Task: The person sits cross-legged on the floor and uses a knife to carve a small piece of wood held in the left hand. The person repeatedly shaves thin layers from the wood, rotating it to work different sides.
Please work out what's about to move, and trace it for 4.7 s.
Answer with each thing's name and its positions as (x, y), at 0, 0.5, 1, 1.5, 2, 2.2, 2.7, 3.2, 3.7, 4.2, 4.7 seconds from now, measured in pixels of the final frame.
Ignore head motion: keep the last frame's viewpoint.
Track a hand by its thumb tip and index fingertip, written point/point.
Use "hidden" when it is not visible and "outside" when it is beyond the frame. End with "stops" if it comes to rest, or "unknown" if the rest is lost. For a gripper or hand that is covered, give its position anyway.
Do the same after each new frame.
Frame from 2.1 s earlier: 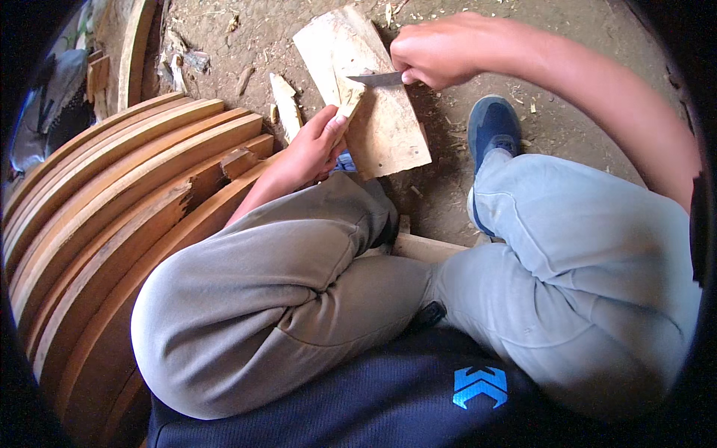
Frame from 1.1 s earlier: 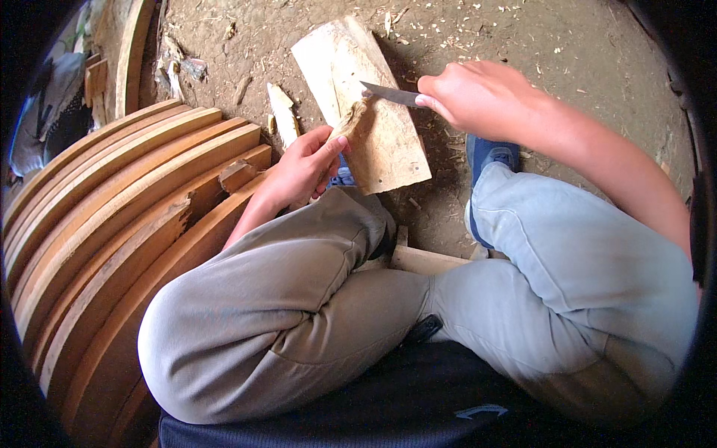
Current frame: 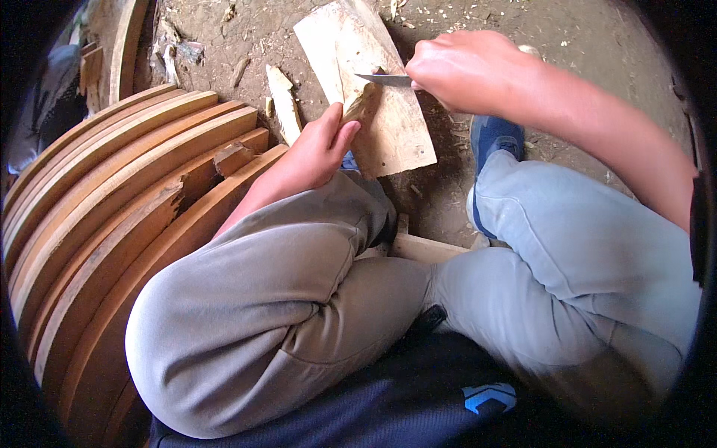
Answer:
carving knife: (403, 81) (404, 70) (409, 81) (412, 85) (414, 88) (412, 88) (393, 83) (402, 79) (412, 65) (413, 80) (411, 83)
left hand: (358, 124)/(341, 126) (352, 122)/(347, 132) (348, 112)/(354, 136) (348, 111)/(355, 137) (351, 110)/(359, 136) (353, 113)/(360, 139) (353, 110)/(355, 138) (353, 107)/(355, 136) (349, 110)/(354, 133) (355, 110)/(357, 135) (360, 110)/(356, 138)
right hand: (429, 81)/(439, 77) (423, 71)/(439, 65) (430, 86)/(448, 81) (429, 93)/(449, 86) (435, 94)/(451, 90) (444, 95)/(446, 92) (430, 83)/(432, 83) (427, 79)/(436, 68) (433, 66)/(450, 61) (431, 87)/(450, 79) (430, 90)/(444, 82)

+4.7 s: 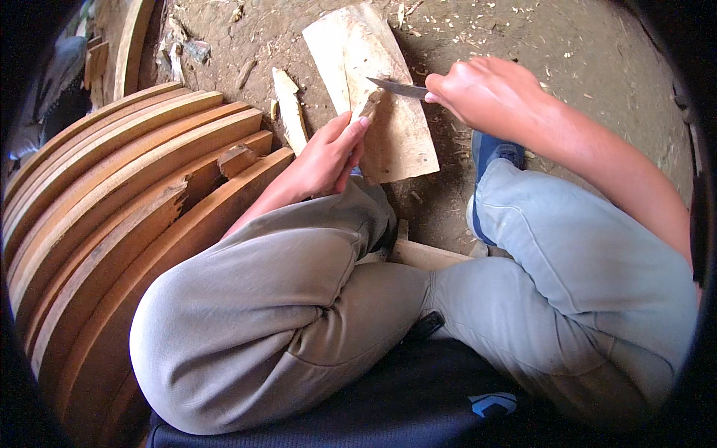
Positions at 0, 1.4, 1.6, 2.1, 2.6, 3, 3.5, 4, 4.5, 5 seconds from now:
left hand: (365, 116)/(361, 144) (366, 114)/(364, 133) (356, 116)/(356, 138) (360, 111)/(365, 132) (360, 112)/(364, 133) (360, 116)/(360, 132) (361, 116)/(367, 128) stops
right hand: (435, 99)/(449, 91) (429, 77)/(437, 69) (427, 78)/(440, 71) (433, 90)/(454, 85) (432, 95)/(449, 90) (446, 86)/(448, 86) (431, 80)/(446, 74) (431, 89)/(451, 83) (428, 94)/(448, 89) (428, 94)/(446, 89)

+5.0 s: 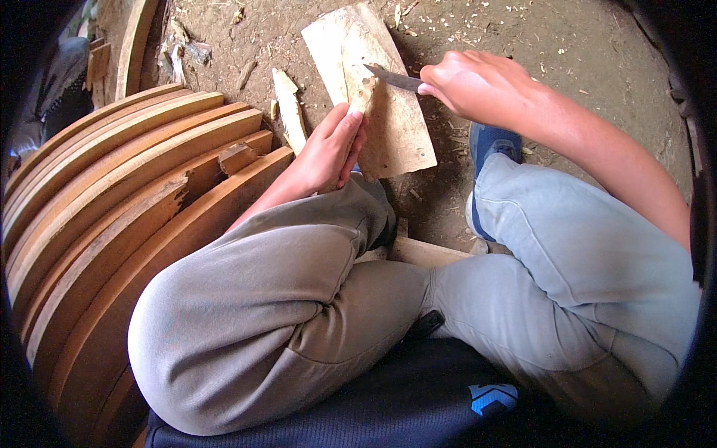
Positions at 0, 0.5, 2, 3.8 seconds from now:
carving knife: (412, 84) (411, 86) (420, 38) (410, 67)
small carved wood stick: (357, 108) (359, 108) (339, 92) (337, 103)
left hand: (357, 112)/(366, 129) (361, 110)/(366, 128) (342, 92)/(350, 109) (348, 98)/(351, 109)
right hand: (425, 90)/(443, 85) (431, 92)/(443, 92) (407, 40)/(414, 45) (431, 65)/(437, 68)

